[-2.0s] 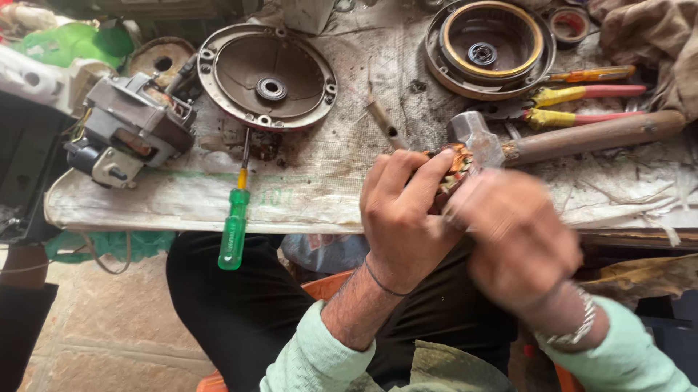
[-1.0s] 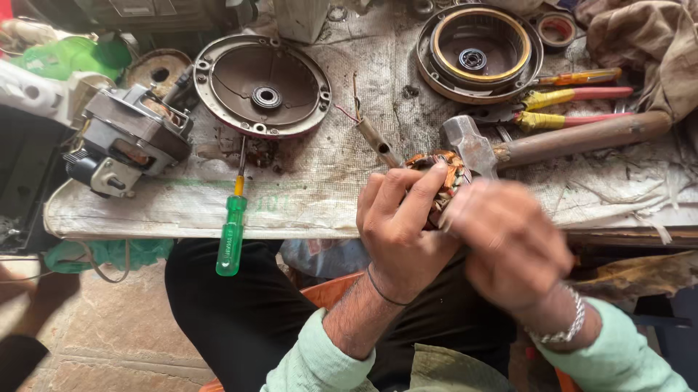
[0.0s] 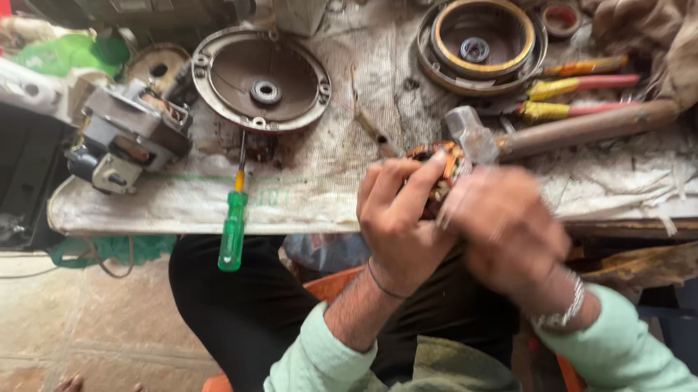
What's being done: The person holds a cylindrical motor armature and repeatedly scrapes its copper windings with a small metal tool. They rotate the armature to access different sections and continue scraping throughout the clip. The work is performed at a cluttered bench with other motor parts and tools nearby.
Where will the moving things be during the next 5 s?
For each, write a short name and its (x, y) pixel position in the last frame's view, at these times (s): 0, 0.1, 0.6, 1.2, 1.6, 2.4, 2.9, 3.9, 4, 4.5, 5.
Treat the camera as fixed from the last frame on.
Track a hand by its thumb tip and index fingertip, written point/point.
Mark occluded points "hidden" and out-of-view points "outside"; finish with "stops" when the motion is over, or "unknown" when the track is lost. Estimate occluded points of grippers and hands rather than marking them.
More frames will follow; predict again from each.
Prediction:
copper-wound motor armature with shaft: (438, 176) (438, 174) (414, 164) (405, 154) (400, 153) (390, 194) (414, 206) (402, 194) (401, 192) (390, 181) (380, 178)
folded brown sandpaper piece: (447, 213) (471, 189) (421, 195) (496, 139) (516, 150) (533, 151) (432, 236) (472, 210) (438, 209) (422, 200) (407, 192)
left hand: (463, 190)/(441, 156) (465, 188)/(441, 153) (430, 183)/(416, 144) (436, 155)/(403, 127) (439, 159)/(398, 119) (425, 200)/(391, 162) (432, 219)/(419, 181) (434, 191)/(404, 168) (426, 196)/(403, 167) (416, 188)/(388, 157) (404, 183)/(379, 154)
right hand: (474, 207)/(453, 203) (485, 179)/(471, 173) (444, 191)/(428, 183) (480, 123)/(479, 115) (495, 130)/(497, 118) (532, 145)/(532, 136) (456, 223)/(435, 211) (453, 189)/(458, 179) (441, 195)/(439, 184) (441, 210)/(410, 199) (428, 181)/(412, 171)

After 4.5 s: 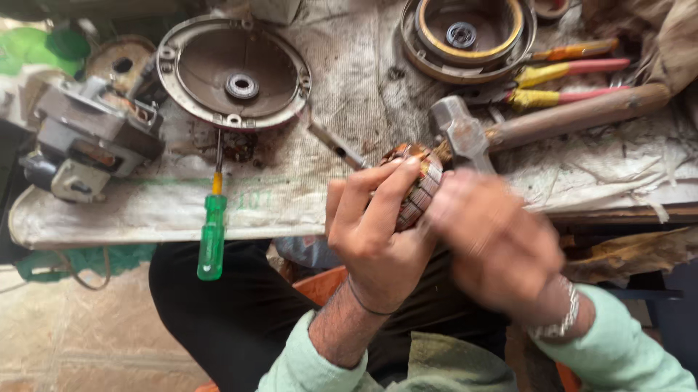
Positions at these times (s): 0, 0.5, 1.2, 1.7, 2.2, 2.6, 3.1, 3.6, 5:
copper-wound motor armature with shaft: (414, 184) (404, 181) (388, 176) (380, 170) (386, 168) (396, 166) (391, 166) stops
folded brown sandpaper piece: (451, 203) (434, 195) (415, 203) (389, 226) (497, 173) (431, 206) (400, 213) (406, 202) (427, 164)
left hand: (442, 190)/(414, 158) (428, 186)/(404, 156) (405, 187)/(386, 151) (411, 168)/(379, 146) (423, 165)/(387, 139) (404, 178)/(398, 135) (406, 175)/(393, 142) (401, 175)/(394, 137) (411, 174)/(397, 142)
right hand: (469, 213)/(439, 204) (456, 183)/(441, 173) (444, 197)/(422, 179) (404, 215)/(395, 210) (477, 153)/(484, 146) (415, 199)/(420, 178) (404, 204)/(399, 190) (419, 193)/(413, 183) (421, 159)/(419, 147)

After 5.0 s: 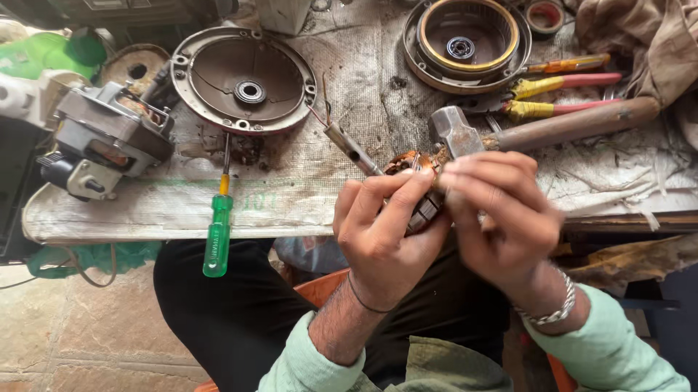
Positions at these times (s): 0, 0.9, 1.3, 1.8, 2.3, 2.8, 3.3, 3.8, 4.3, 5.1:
copper-wound motor armature with shaft: (417, 191) (407, 185) (405, 183) (379, 175) (376, 173) (377, 179) (382, 181) (381, 172) (420, 180) (415, 178)
folded brown sandpaper piece: (456, 196) (438, 208) (457, 169) (493, 149) (506, 149) (510, 148) (509, 148) (510, 146) (516, 153) (516, 177)
left hand: (437, 203)/(426, 174) (423, 206)/(416, 167) (433, 183)/(412, 166) (415, 187)/(390, 152) (414, 185)/(388, 149) (392, 194)/(379, 153) (397, 197)/(405, 150) (420, 182)/(388, 140) (456, 184)/(425, 150) (451, 188)/(419, 152)
right hand: (449, 190)/(449, 179) (432, 198)/(431, 188) (454, 156)/(453, 144) (509, 137)/(492, 138) (534, 132)/(512, 134) (535, 136)/(515, 134) (533, 135)/(511, 134) (534, 132)/(513, 132) (540, 137)/(519, 138) (506, 176)/(504, 157)

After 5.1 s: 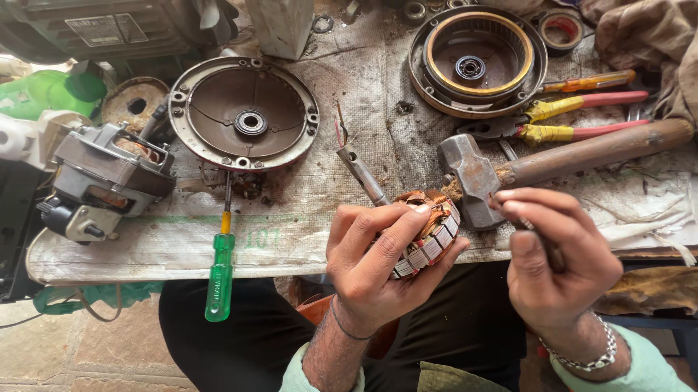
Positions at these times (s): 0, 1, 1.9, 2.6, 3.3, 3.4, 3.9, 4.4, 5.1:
copper-wound motor armature with shaft: (423, 232) (424, 253) (466, 229) (450, 201) (446, 217) (452, 225) (459, 232) (457, 235) (450, 241)
folded brown sandpaper piece: (530, 231) (461, 281) (516, 254) (504, 232) (504, 227) (506, 237) (480, 253) (511, 258) (509, 253)
left hand: (460, 240)/(426, 209) (449, 261)/(439, 229) (465, 238)/(471, 173) (458, 221)/(465, 163) (462, 256)/(447, 192) (462, 254)/(439, 206) (468, 267)/(442, 219) (464, 272)/(456, 206) (461, 269)/(451, 217)
right hand: (519, 230)/(516, 207) (458, 268)/(459, 254) (488, 238)/(491, 219) (474, 216)/(478, 196) (471, 217)/(475, 194) (477, 222)/(479, 203) (483, 248)/(482, 238) (485, 232)/(485, 222) (475, 227)/(477, 217)

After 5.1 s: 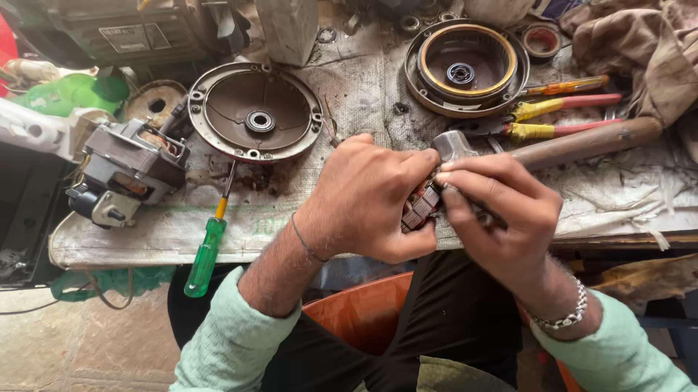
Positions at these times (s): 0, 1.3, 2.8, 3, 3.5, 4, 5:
folded brown sandpaper piece: (473, 207) (465, 224) (440, 248) (455, 249) (439, 258) (437, 257) (447, 250)
left hand: (431, 229)/(422, 180) (425, 241)/(406, 190) (421, 242)/(406, 196) (421, 248)/(406, 195) (417, 245)/(403, 203) (420, 243)/(402, 200) (429, 244)/(400, 203)
right hand: (443, 186)/(443, 174) (440, 201)/(437, 191) (425, 223)/(426, 210) (434, 225)/(433, 218) (421, 234)/(422, 219) (426, 236)/(424, 227) (437, 230)/(434, 221)

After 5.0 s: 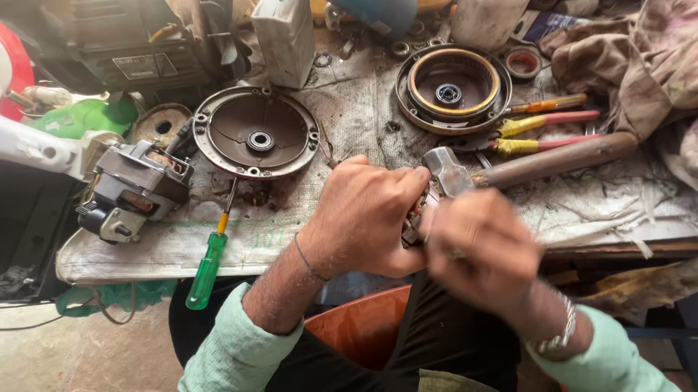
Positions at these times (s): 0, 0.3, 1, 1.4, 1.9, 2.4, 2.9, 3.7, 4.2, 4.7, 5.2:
copper-wound motor armature with shaft: (419, 213) (417, 221) (414, 212) (413, 209) (414, 209) (413, 211) (396, 226) (395, 226) (403, 219) stops
folded brown sandpaper piece: (447, 248) (460, 223) (510, 176) (502, 179) (502, 177) (498, 178) (499, 179) (460, 228) (460, 213) (459, 222) (454, 226)
left hand: (431, 244)/(401, 206) (425, 251)/(411, 199) (419, 243)/(412, 190) (418, 239)/(414, 182) (419, 238)/(415, 179) (421, 240)/(415, 180) (391, 274)/(420, 177) (391, 268)/(426, 185) (399, 251)/(424, 180) (396, 252)/(419, 184) (395, 251)/(419, 188)
right hand: (438, 230)/(434, 220) (440, 207)/(440, 197) (537, 155)/(509, 153) (525, 153)/(501, 152) (527, 151)/(502, 150) (522, 158)/(498, 157) (524, 163)/(498, 168) (433, 218)/(428, 199) (436, 205)/(432, 186) (444, 205)/(439, 190) (437, 210)/(432, 196)

